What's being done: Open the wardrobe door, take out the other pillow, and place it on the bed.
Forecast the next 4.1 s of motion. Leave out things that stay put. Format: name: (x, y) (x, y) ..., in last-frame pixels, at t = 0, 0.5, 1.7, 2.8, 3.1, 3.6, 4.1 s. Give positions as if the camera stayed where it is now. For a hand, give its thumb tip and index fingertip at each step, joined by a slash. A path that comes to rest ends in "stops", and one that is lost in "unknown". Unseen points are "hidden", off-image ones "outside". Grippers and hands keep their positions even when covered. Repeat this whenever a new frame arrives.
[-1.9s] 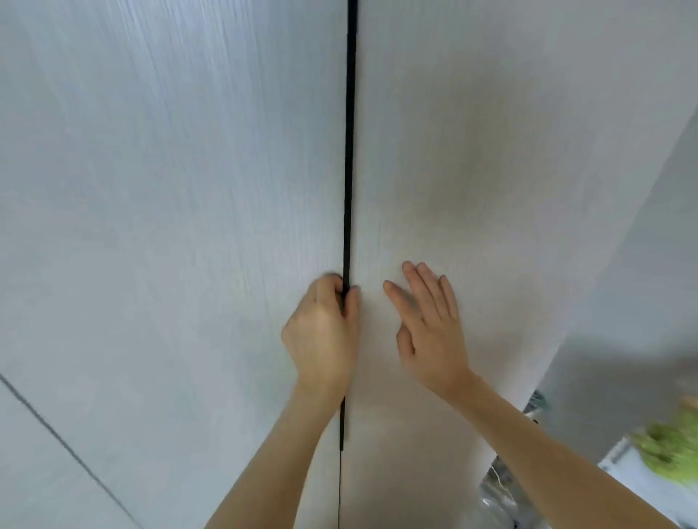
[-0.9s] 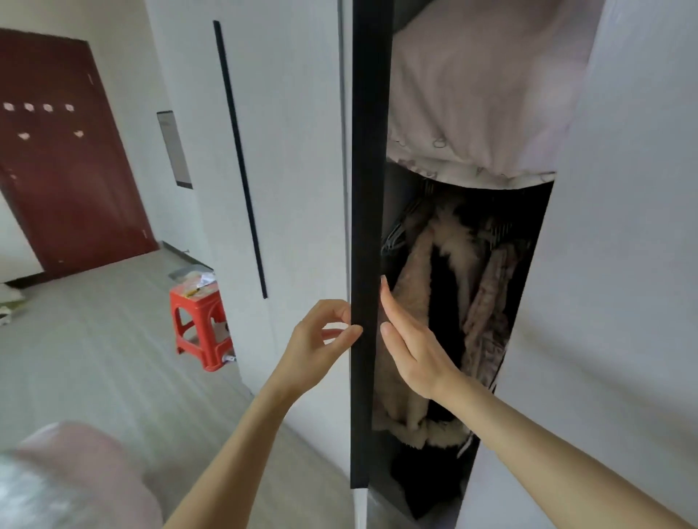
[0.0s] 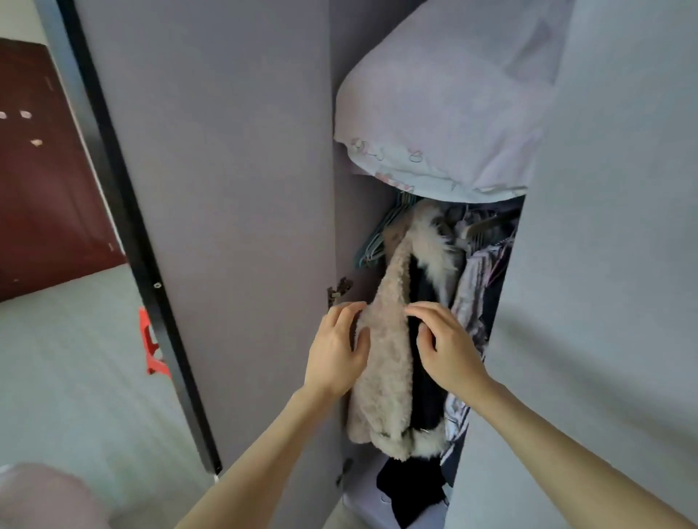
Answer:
plain light wood-grain wardrobe door: (605, 284) outside outside outside stops
pale pink pillow with strawberry patch: (458, 104) (458, 104) (458, 104) (458, 104) (463, 79) (491, 77) (434, 104)
left hand: (364, 326)/(364, 301) (551, 237)/(547, 201) unknown
right hand: (422, 326)/(404, 309) (612, 281)/(591, 260) unknown

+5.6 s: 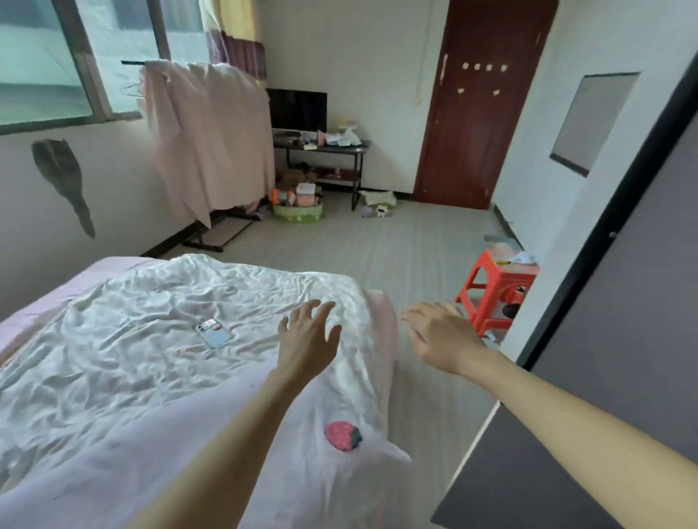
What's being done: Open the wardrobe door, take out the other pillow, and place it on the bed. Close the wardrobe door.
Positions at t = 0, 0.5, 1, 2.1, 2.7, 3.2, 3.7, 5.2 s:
wardrobe door with long black handle: (616, 365) outside outside outside hidden hidden hidden outside
left hand: (338, 323)/(332, 299) (493, 288)/(493, 269) (581, 324)/(593, 300) outside unknown
right hand: (408, 326)/(401, 316) (584, 273)/(574, 239) outside unknown

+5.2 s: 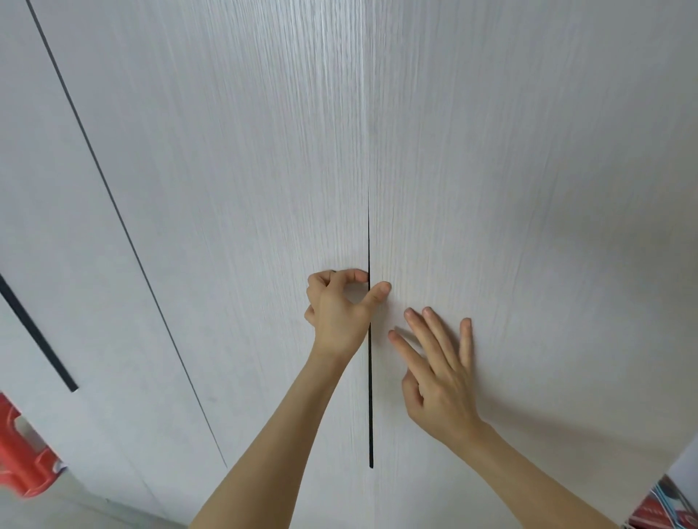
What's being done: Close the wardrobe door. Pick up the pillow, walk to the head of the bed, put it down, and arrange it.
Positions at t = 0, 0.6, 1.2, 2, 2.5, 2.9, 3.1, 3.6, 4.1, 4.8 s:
wardrobe door with long black handle: (256, 262) (235, 248) (228, 215) (220, 195) (228, 241) (228, 241) (228, 241) hidden hidden hidden
plain light wood-grain wardrobe door: (523, 262) (528, 231) (543, 183) (572, 179) (554, 225) (554, 225) (554, 225) hidden hidden hidden
left hand: (387, 282)/(371, 277) (372, 303)/(375, 269) (360, 312)/(366, 269) (353, 259)/(368, 246) (337, 295)/(343, 272) (188, 468)/(193, 436) outside unknown
right hand: (418, 359)/(396, 323) (421, 309)/(394, 275) (425, 287)/(404, 246) (426, 293)/(403, 249) (415, 306)/(403, 257) (242, 454)/(219, 430) outside unknown

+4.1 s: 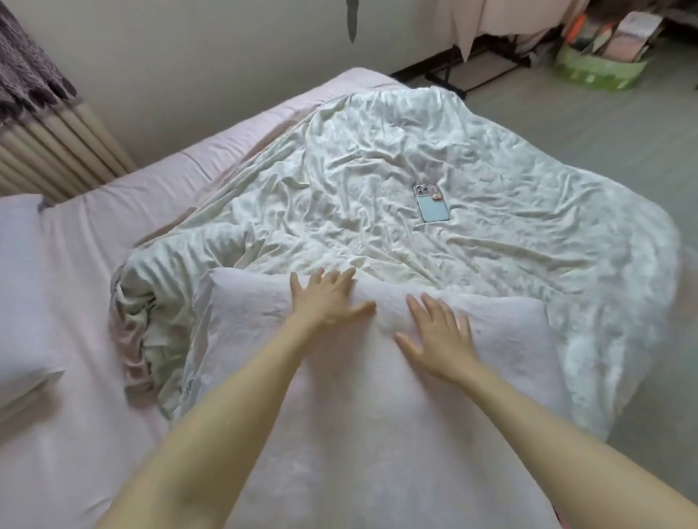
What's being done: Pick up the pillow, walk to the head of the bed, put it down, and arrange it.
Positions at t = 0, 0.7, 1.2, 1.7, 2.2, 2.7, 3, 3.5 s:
pale pink pillow with strawberry patch: (376, 404) (412, 508) hidden hidden outside outside outside outside
left hand: (372, 301)/(351, 270) (321, 343)/(307, 364) unknown
right hand: (398, 330)/(410, 293) (375, 370)/(375, 327) outside outside outside outside outside outside

